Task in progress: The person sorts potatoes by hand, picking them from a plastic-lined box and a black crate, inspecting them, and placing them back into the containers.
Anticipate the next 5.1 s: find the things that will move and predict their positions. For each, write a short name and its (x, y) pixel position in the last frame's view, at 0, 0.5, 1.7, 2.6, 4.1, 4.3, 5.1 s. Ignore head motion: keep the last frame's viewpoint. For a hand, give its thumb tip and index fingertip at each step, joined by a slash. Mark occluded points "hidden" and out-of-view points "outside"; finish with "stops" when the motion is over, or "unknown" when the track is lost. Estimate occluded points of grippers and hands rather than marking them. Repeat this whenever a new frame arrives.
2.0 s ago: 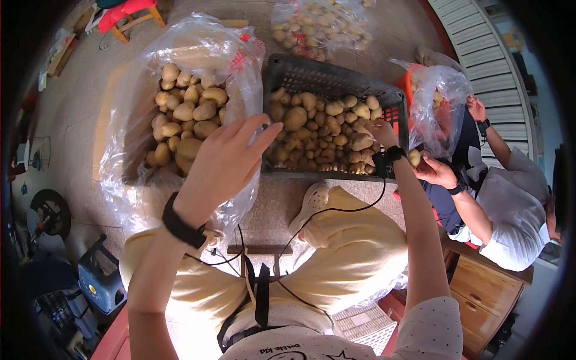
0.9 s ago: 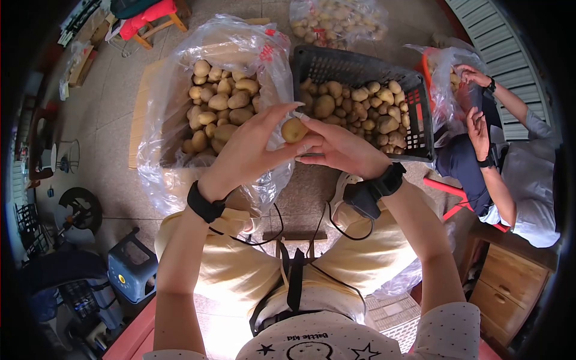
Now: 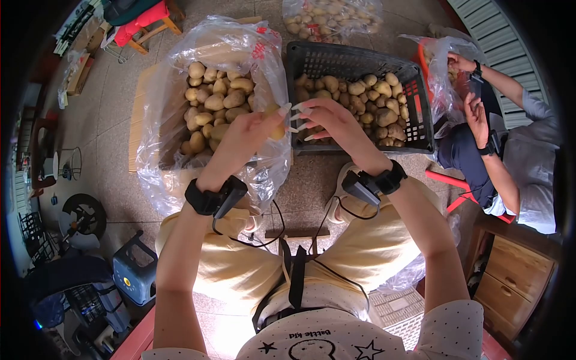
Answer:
curved oblong yellow potato: (275, 123) (286, 133) (234, 81) (240, 84) stops
left hand: (281, 115)/(282, 126) (288, 117)/(292, 141) (231, 86)/(239, 92) (290, 135)/(292, 132) (287, 128)/(287, 117) (280, 125)/(281, 114) (284, 130)/(286, 118)
right hand: (315, 109)/(304, 109) (289, 152)/(285, 113) (317, 112)/(289, 140) (380, 82)/(378, 93) (341, 131)/(346, 124) stops

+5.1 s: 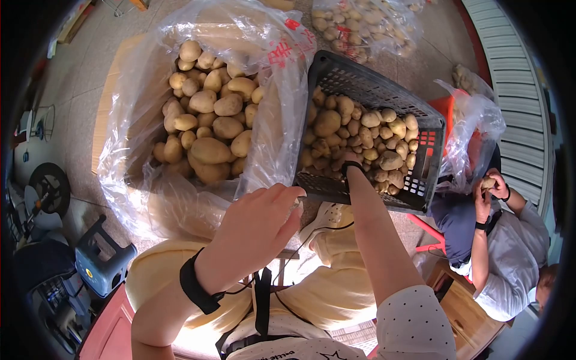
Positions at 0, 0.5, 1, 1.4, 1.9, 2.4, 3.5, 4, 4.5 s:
small oval yellow potato: hidden hidden (335, 179) (313, 212) (317, 210) (311, 217) (315, 209) (324, 207) (321, 208)
left hand: (297, 214)/(301, 192) (297, 215)/(302, 193) (290, 216)/(292, 194) (299, 254)/(305, 208) (310, 234)/(308, 204) (312, 231)/(289, 229) (303, 202)/(305, 219) (308, 210)/(302, 231) (315, 237)/(319, 198)
right hand: (337, 164)/(344, 155) (338, 162)/(342, 155) (332, 183)/(338, 188) (323, 216)/(311, 219) (336, 206)/(307, 219) (337, 208)/(312, 225) (334, 224)/(315, 206) (345, 206)/(317, 210) (343, 198)/(315, 212)

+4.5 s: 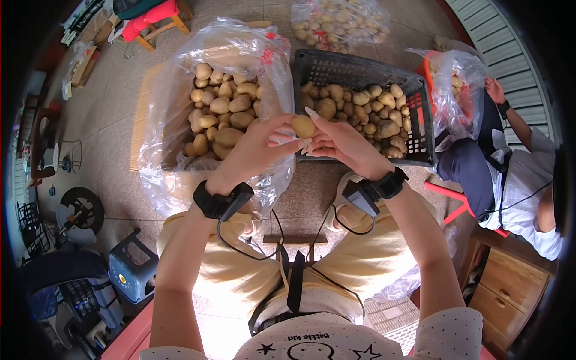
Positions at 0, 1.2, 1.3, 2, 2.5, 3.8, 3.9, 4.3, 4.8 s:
oval brown potato: hidden hidden hidden hidden hidden hidden (357, 116) (327, 120) (301, 135)
left hand: (301, 142)/(300, 120) (233, 125)/(226, 120) (248, 130)/(242, 126) (269, 130)/(266, 125) (276, 133)/(273, 124) (278, 135)/(275, 126) (277, 136)/(275, 126) (280, 141)/(278, 121) (297, 154)/(295, 117)
right hand: (316, 114)/(305, 138) (313, 124)/(303, 141) (315, 121)/(306, 137) (383, 132)/(386, 130) (370, 140)/(376, 139) (354, 136)/(356, 130) (353, 127)/(353, 125) (325, 125)/(330, 113) (312, 138)/(303, 127)

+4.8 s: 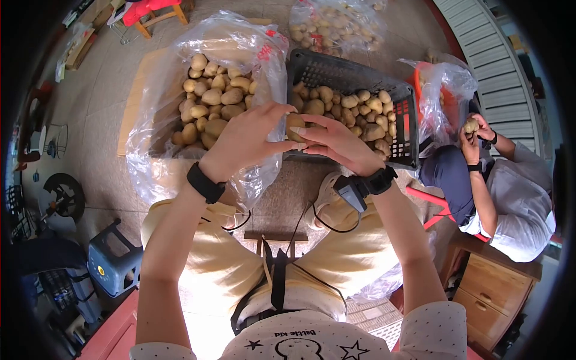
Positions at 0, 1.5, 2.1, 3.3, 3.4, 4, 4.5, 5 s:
left hand: (291, 145)/(292, 110) (291, 144)/(301, 107) (297, 145)/(302, 113) (214, 113)/(199, 115) (210, 108)/(194, 111) (282, 117)/(277, 117) (293, 131)/(283, 133) (290, 134)/(284, 133)
right hand: (306, 130)/(297, 120) (315, 116)/(290, 121) (315, 116)/(287, 124) (331, 105)/(300, 122) (328, 106)/(300, 123) (298, 142)/(294, 150) (311, 126)/(314, 128) (336, 130)/(342, 135)

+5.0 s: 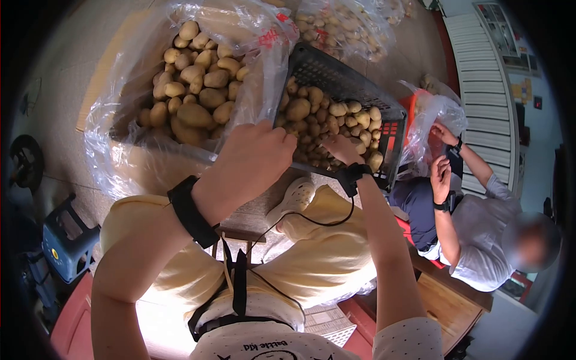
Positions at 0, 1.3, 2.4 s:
left hand: (285, 153)/(278, 151) (252, 117)/(246, 114) (294, 169)/(305, 123)
right hand: (322, 141)/(326, 147) (306, 143)/(310, 136) (313, 135)/(283, 141)

